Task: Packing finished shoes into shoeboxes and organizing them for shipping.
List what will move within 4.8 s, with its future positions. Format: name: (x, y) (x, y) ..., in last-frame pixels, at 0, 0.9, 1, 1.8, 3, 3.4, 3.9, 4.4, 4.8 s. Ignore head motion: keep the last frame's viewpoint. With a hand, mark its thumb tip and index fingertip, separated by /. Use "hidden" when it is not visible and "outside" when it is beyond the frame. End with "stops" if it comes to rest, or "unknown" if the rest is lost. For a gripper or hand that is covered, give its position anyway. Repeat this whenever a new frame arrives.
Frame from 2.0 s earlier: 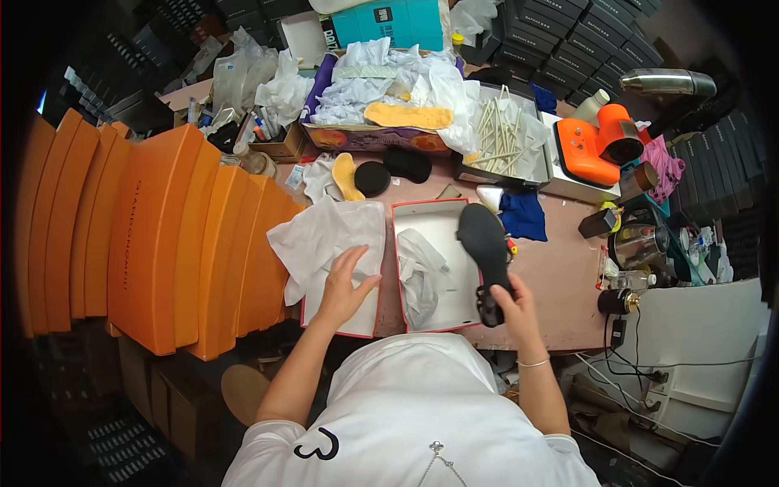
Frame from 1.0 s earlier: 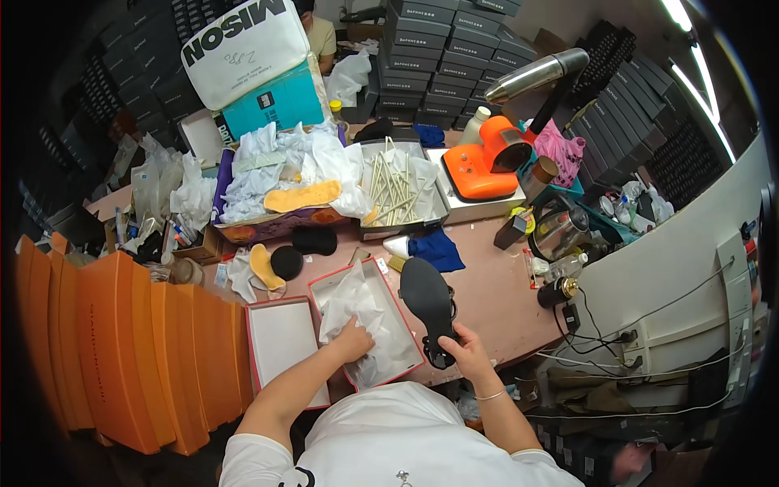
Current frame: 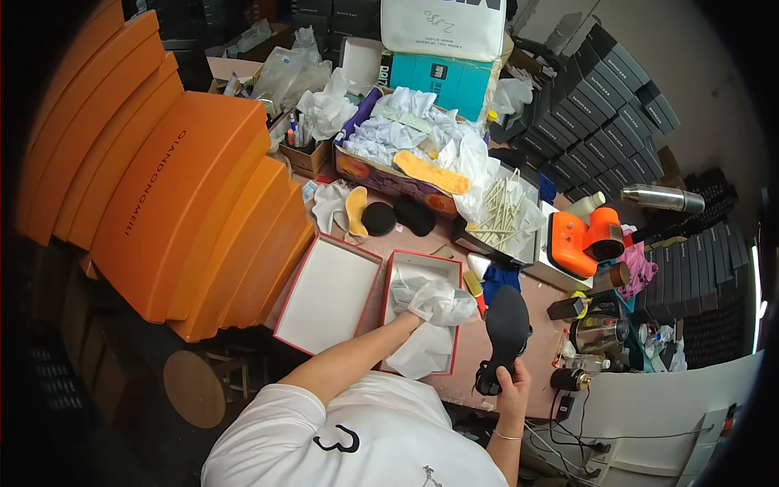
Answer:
black high-heeled sandal: (505, 337) (482, 340) (485, 335) (417, 317) (416, 290) stops
plain white dust bag: (428, 323) (428, 349) (438, 345) stops
plain white dust bag: (408, 290) (408, 290) (424, 311) hidden (487, 360) (430, 363) (398, 461) (323, 469) (331, 444)
left hand: (436, 305)/(441, 306) (442, 337)/(418, 318) (435, 335)/(427, 318) (414, 355)/(412, 315) (422, 301)/(442, 308) (373, 299)/(401, 302) (331, 339)/(356, 333) (295, 370)/(300, 363) (301, 365)/(298, 354)
right hand: (498, 367)/(500, 354) (489, 363)/(489, 355) (497, 360)/(498, 352) (476, 279)/(473, 261) (469, 352)/(466, 342) (460, 398)/(466, 368) (457, 417)/(446, 408) (355, 436)/(343, 422) (340, 420)/(331, 400)

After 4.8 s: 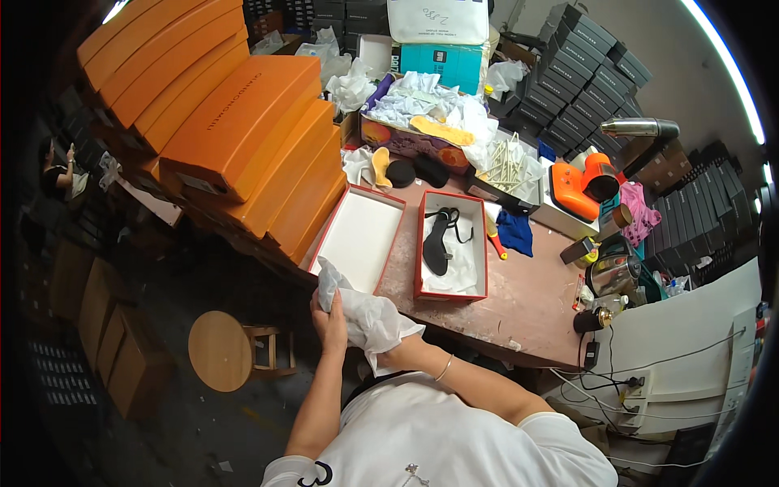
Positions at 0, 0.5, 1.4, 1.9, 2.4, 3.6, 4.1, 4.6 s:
black high-heeled sandal: hidden hidden (374, 312) (384, 291) (410, 342) (404, 323) (459, 273) (453, 263)
plain white dust bag: (366, 319) (376, 324) (376, 319) (390, 310) (329, 302) (364, 385) (424, 273) (423, 305)
left hand: (333, 290)/(330, 285) (355, 287)/(340, 280) (400, 332)/(378, 278) (375, 317)/(370, 309) (215, 264)/(229, 246) (364, 387)/(366, 383) (460, 268)/(455, 261) (467, 256)/(455, 261)
right hand: (370, 349)/(362, 325) (368, 333)/(363, 327) (362, 346)/(348, 328) (372, 336)/(356, 311) (423, 351)/(405, 346) (426, 350)/(412, 344) (462, 302)/(449, 302) (468, 284)/(472, 253)

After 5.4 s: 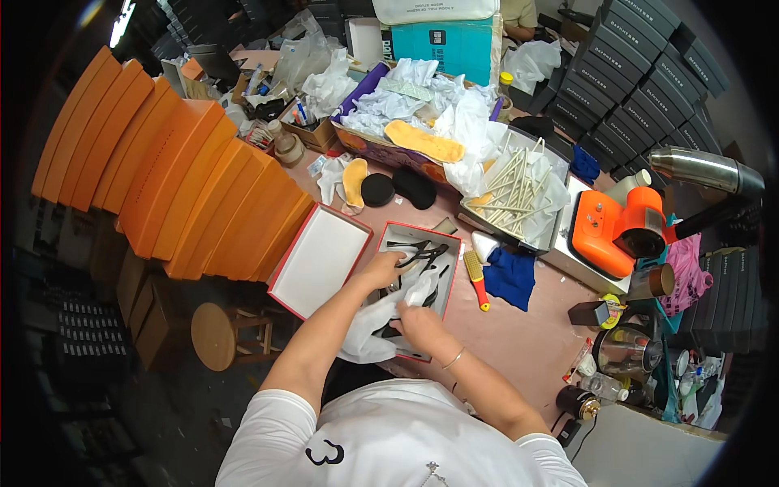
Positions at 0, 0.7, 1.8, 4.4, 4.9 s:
plain white dust bag: (383, 321) (404, 310) hidden hidden hidden
red shoebox lid: (320, 262) (320, 262) (438, 280) hidden hidden
orange shoebox base: (191, 189) (191, 189) (191, 189) (191, 189) (175, 210)
left hand: (402, 270)/(403, 256) (393, 307)/(397, 293) (375, 306)/(371, 288) unknown
right hand: (393, 323)/(401, 310) (400, 346)/(401, 326) (460, 307)/(461, 295) (247, 313)/(246, 293) (171, 239)/(145, 214)

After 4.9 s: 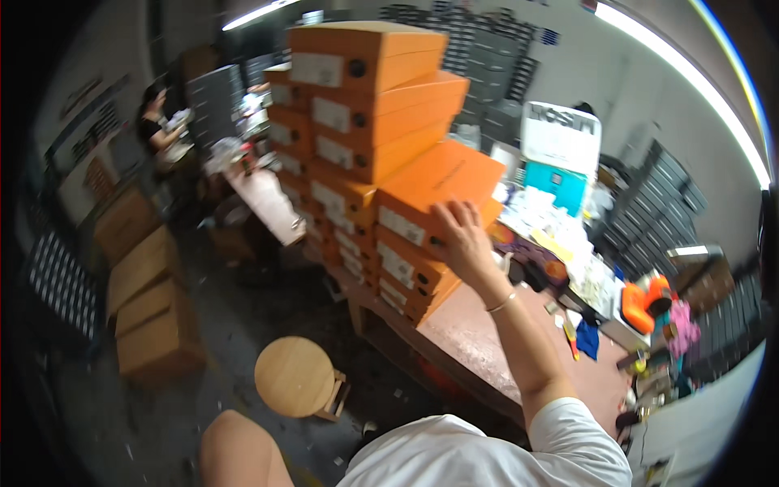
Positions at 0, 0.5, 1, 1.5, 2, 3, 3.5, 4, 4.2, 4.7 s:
orange shoebox lid: (441, 183) (480, 214) (512, 357) (479, 324) (464, 321) stops
orange shoebox base: (426, 223) (463, 266) (505, 377) (523, 349) stops
white dust bag with logo: hidden hidden hidden (537, 343) (519, 351) (520, 332) (505, 363) (516, 355) (532, 332) (499, 270)
right hand: (436, 244)/(436, 206) (502, 276)/(499, 245) (518, 397)/(528, 377) (499, 374)/(496, 361) (522, 347)/(529, 331) (574, 321)/(580, 295) (527, 358)/(522, 353) (524, 371)/(529, 354) (547, 358)/(550, 342) (556, 371)/(555, 355)

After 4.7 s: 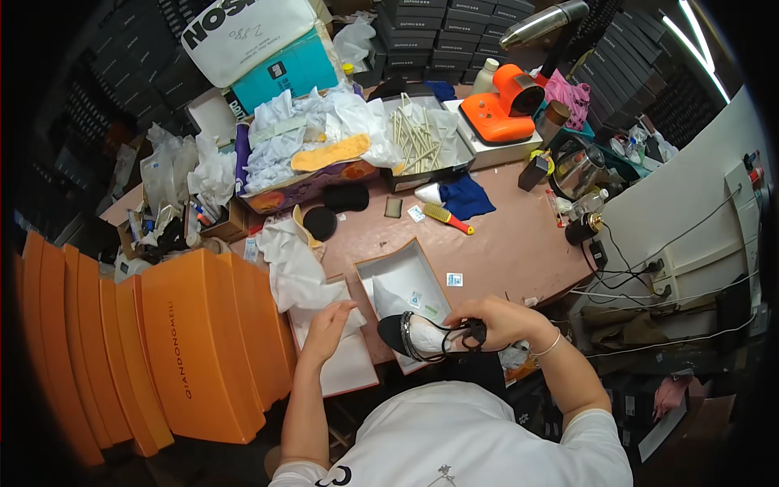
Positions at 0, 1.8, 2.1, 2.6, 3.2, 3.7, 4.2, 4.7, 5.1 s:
white dust bag with logo: (298, 270) (310, 285) stops
black strappy sandal with jeweled band: (428, 336) (381, 363) (410, 361) (409, 352) (378, 331) (321, 313) (333, 319) stops
white dust bag with logo: (392, 301) (392, 301) (392, 301) (392, 301) (392, 301) (406, 307) (390, 327) (372, 355) (375, 333)
black strappy sandal with jeweled band: hidden hidden hidden hidden hidden hidden (406, 290) (405, 347) (403, 379)
left hand: (355, 311)/(362, 312) (371, 347)/(395, 345) (374, 352)/(391, 343) (382, 354)/(390, 344) (390, 357)/(375, 341) (374, 337)/(320, 315) (336, 331)/(346, 320) (321, 338)/(323, 326) (382, 287)/(390, 280)
right hand: (466, 344)/(450, 321) (379, 415)/(370, 396) (421, 335)/(413, 360) (437, 316)/(425, 336) (417, 330)/(414, 332) (422, 323)/(424, 316) (387, 387)/(379, 379) (412, 359)/(400, 349) (407, 387)/(407, 375)

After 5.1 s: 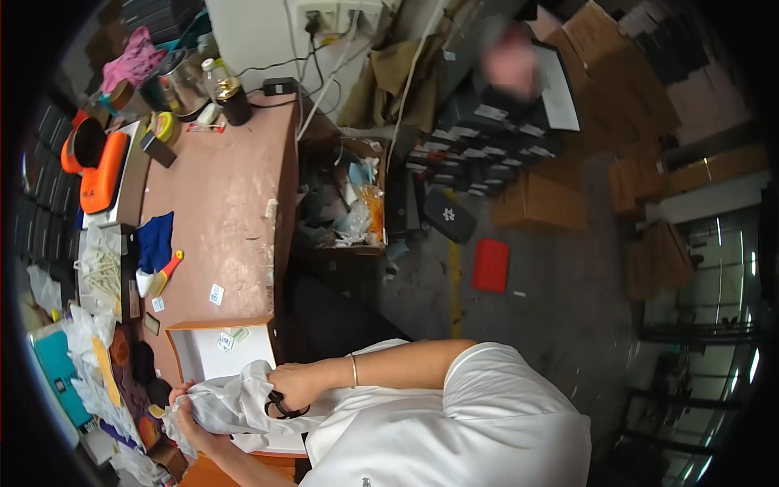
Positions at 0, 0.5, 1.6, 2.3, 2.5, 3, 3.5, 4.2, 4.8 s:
white dust bag with logo: (237, 404) (229, 393) (193, 376) stops
black strappy sandal with jeweled band: (280, 405) (277, 358) (231, 384) (246, 391) (247, 394) (242, 393) (233, 365) (203, 381) (196, 429)
left hand: (180, 406)/(180, 389) (184, 438)/(176, 426) (233, 404)/(226, 375) (232, 418)/(239, 381) (225, 418)/(227, 380) (228, 396)/(225, 376) (245, 376)/(222, 368) (194, 388)/(192, 361) (189, 436)/(182, 414)
right hand: (286, 409)/(283, 393) (269, 358)/(245, 362) (205, 268)/(204, 264) (218, 363)/(226, 400) (226, 360)/(229, 392) (231, 355)/(242, 386) (249, 357)/(251, 378) (182, 298)/(175, 286) (143, 353)/(135, 348)

